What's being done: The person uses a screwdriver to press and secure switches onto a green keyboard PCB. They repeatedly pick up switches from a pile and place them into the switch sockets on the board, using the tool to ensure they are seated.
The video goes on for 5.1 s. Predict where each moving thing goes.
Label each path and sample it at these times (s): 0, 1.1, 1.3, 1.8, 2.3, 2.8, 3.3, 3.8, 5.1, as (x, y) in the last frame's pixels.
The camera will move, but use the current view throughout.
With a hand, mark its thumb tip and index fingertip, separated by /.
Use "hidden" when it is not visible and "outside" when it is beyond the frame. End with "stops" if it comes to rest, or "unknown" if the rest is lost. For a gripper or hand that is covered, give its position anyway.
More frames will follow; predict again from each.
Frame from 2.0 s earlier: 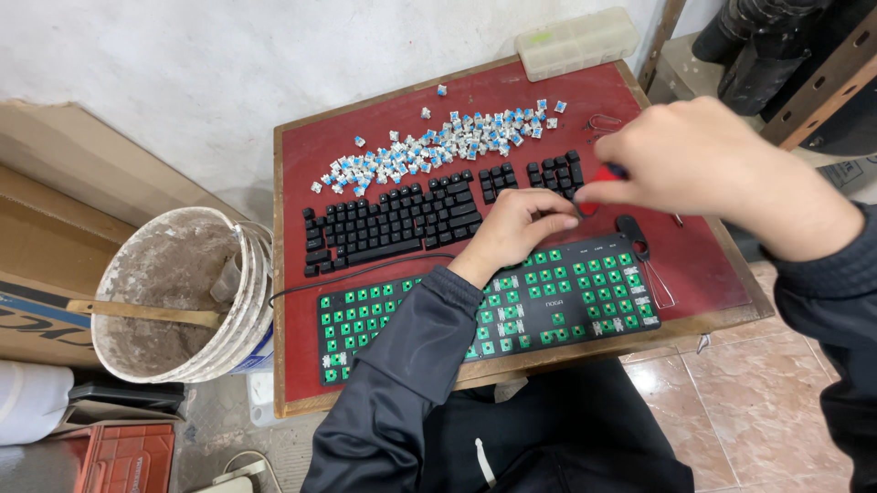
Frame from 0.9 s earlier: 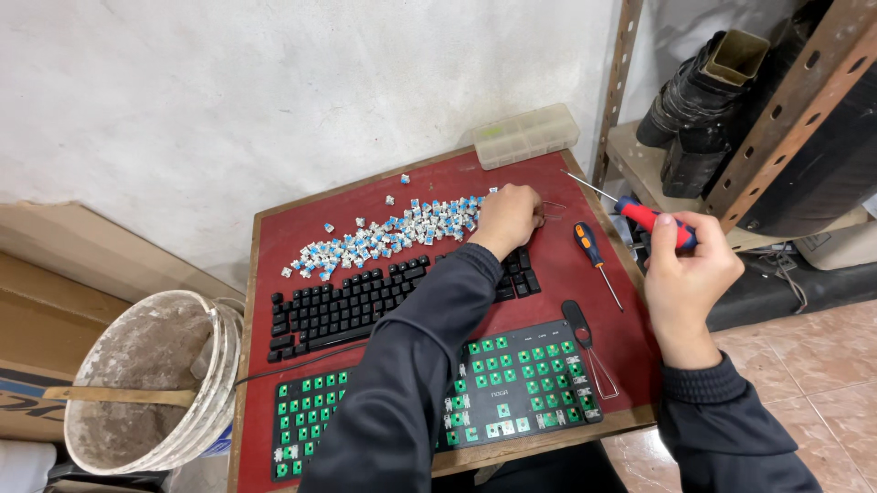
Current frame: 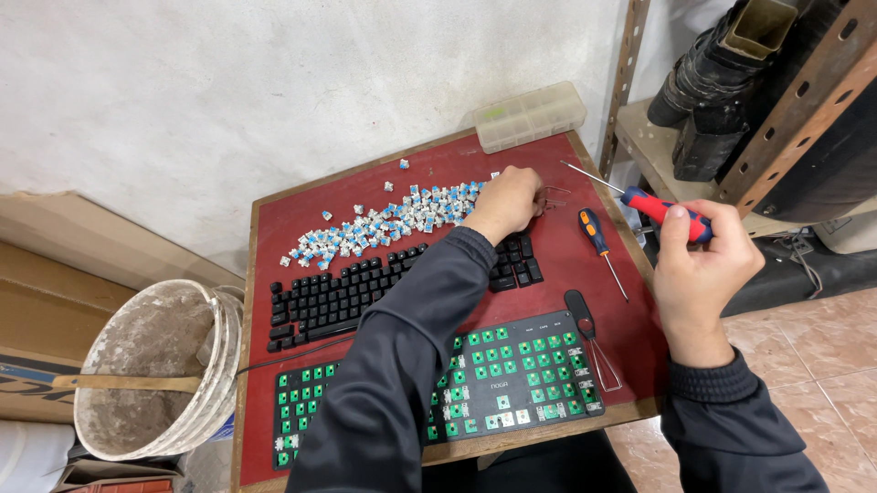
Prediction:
red and blue screwdriver: (645, 204) (639, 200) (636, 197) (535, 213) (530, 219) (499, 272) (485, 282) (485, 280) (449, 293)
left hand: (528, 203)/(533, 212) (414, 314)/(409, 322) (409, 328)/(403, 335) (468, 317)/(465, 326) (461, 312)/(461, 325) (475, 322)/(465, 321) (470, 321)/(471, 319) (468, 317)/(471, 318) (477, 324)/(469, 323)
right hand: (682, 209)/(685, 208) (675, 218)/(671, 242) (658, 219)/(655, 212) (553, 189)/(562, 179) (540, 198)/(556, 190) (497, 260)/(510, 241) (480, 273)/(491, 254) (478, 275)/(489, 254) (434, 313)/(435, 281)

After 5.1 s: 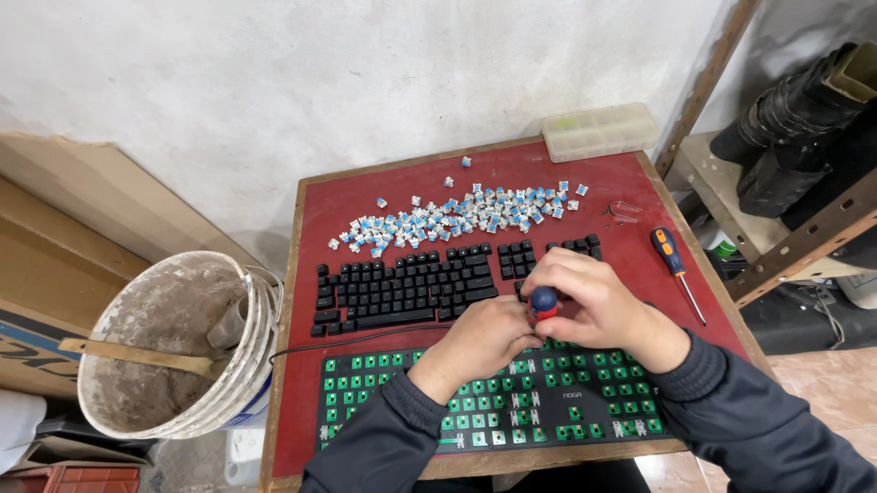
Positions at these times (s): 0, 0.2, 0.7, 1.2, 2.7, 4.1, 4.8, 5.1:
left hand: (543, 343)/(531, 341) (543, 342)/(531, 341) (546, 327)/(537, 329) (541, 325)/(527, 334) (540, 320)/(528, 330) (536, 324)/(536, 321) (539, 328)/(518, 334) (535, 324)/(530, 329)
right hand: (528, 326)/(524, 292) (550, 308)/(523, 291) (538, 317)/(545, 282) (565, 295)/(543, 276) (548, 281)/(529, 271) (543, 308)/(552, 273) (551, 316)/(535, 279) (562, 298)/(534, 284)

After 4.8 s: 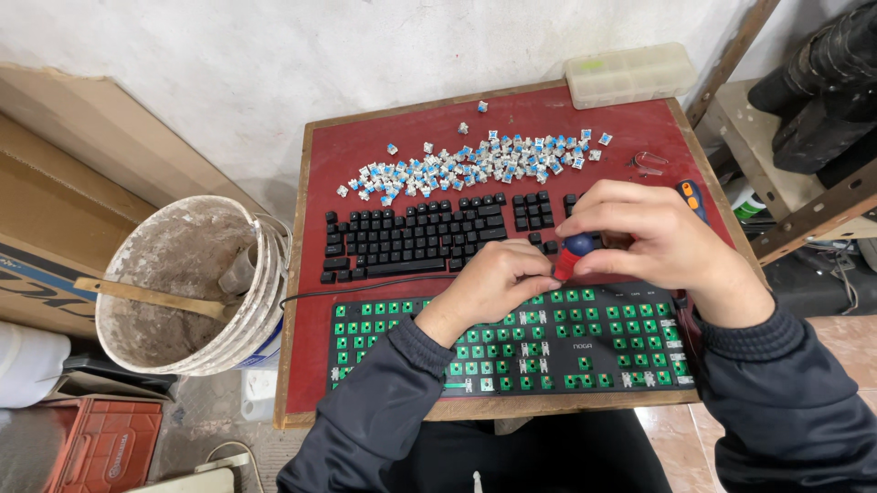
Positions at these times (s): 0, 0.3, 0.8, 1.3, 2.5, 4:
right hand: (580, 269)/(565, 230) (594, 251)/(565, 235) (596, 248)/(558, 227) (580, 264)/(549, 223) (553, 250)/(573, 213) (550, 247)/(608, 229)

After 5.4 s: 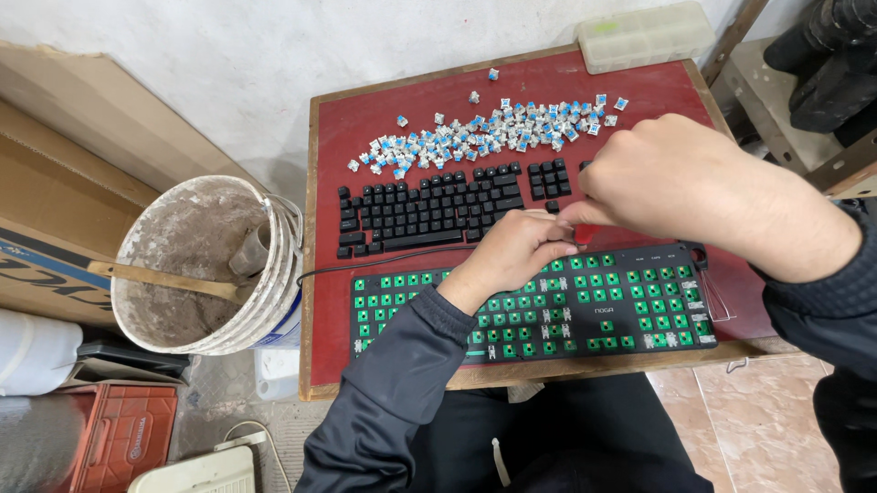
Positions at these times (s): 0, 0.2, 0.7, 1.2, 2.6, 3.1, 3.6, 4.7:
red and blue screwdriver: (585, 233) (581, 226) (604, 176) hidden hidden hidden hidden (528, 216)
left hand: (577, 248)/(575, 250) (578, 249)/(568, 254) (578, 236)/(583, 229) (560, 263)/(571, 267) (512, 206)/(517, 207) (493, 261)/(495, 257) (502, 268)/(502, 259) (506, 264)/(507, 257)
right hand: (568, 219)/(623, 198) (551, 199)/(620, 194) (612, 177)/(601, 152) (724, 95)/(702, 98) (595, 198)/(596, 196) (516, 265)/(506, 270) (514, 263)/(512, 265) (527, 197)/(523, 186)

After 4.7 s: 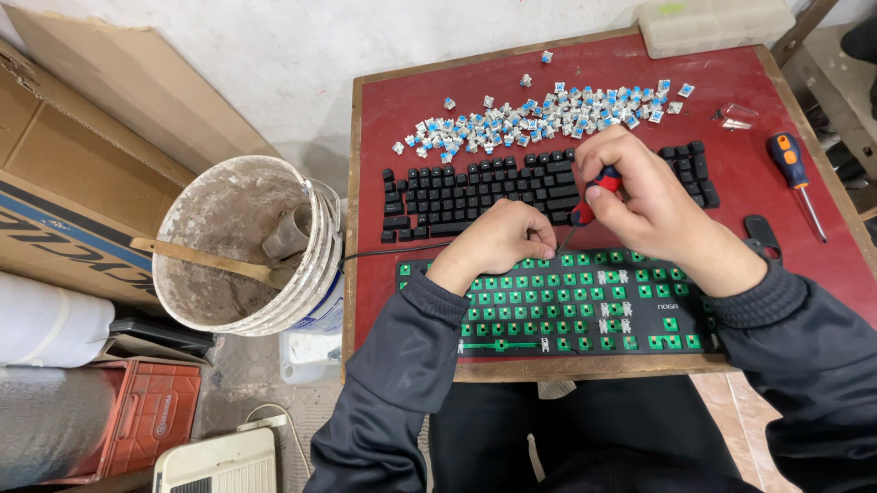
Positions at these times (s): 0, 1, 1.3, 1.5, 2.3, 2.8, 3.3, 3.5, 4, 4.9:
red and blue screwdriver: (589, 205) (583, 209) (575, 207) (568, 201) (568, 202) (571, 204) (563, 210) stops
right hand: (589, 186)/(585, 174) (576, 202)/(571, 198) (564, 204)/(560, 196) (546, 216)/(542, 188) (565, 188)/(603, 162) (597, 186)/(570, 176) (557, 190)/(604, 172) (552, 190)/(588, 161) (565, 202)/(584, 178) (561, 200)/(588, 182)

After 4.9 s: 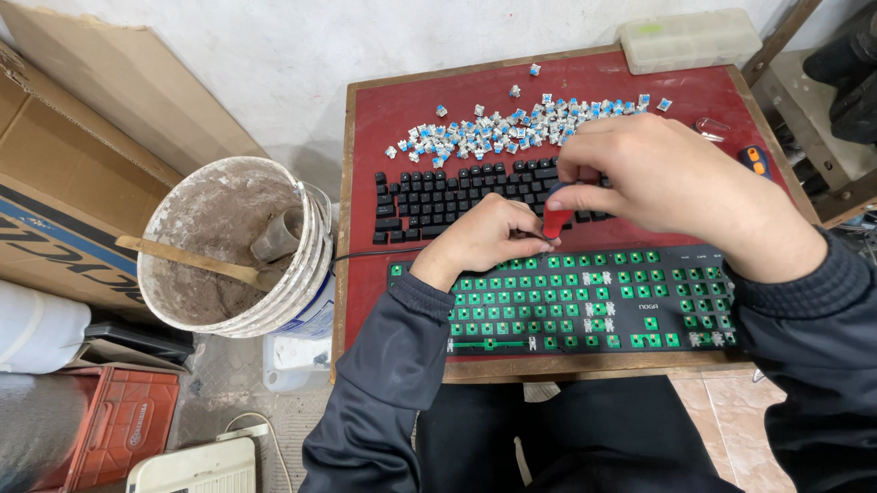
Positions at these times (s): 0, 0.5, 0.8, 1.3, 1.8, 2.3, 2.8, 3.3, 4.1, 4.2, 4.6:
right hand: (554, 205)/(579, 188) (565, 198)/(552, 180) (569, 208)/(572, 190) (552, 207)/(557, 178) (554, 203)/(603, 183) (563, 216)/(583, 201) (551, 206)/(556, 182) (526, 199)/(600, 181) (523, 209)/(572, 189) (540, 213)/(544, 201) (536, 199)/(595, 182)

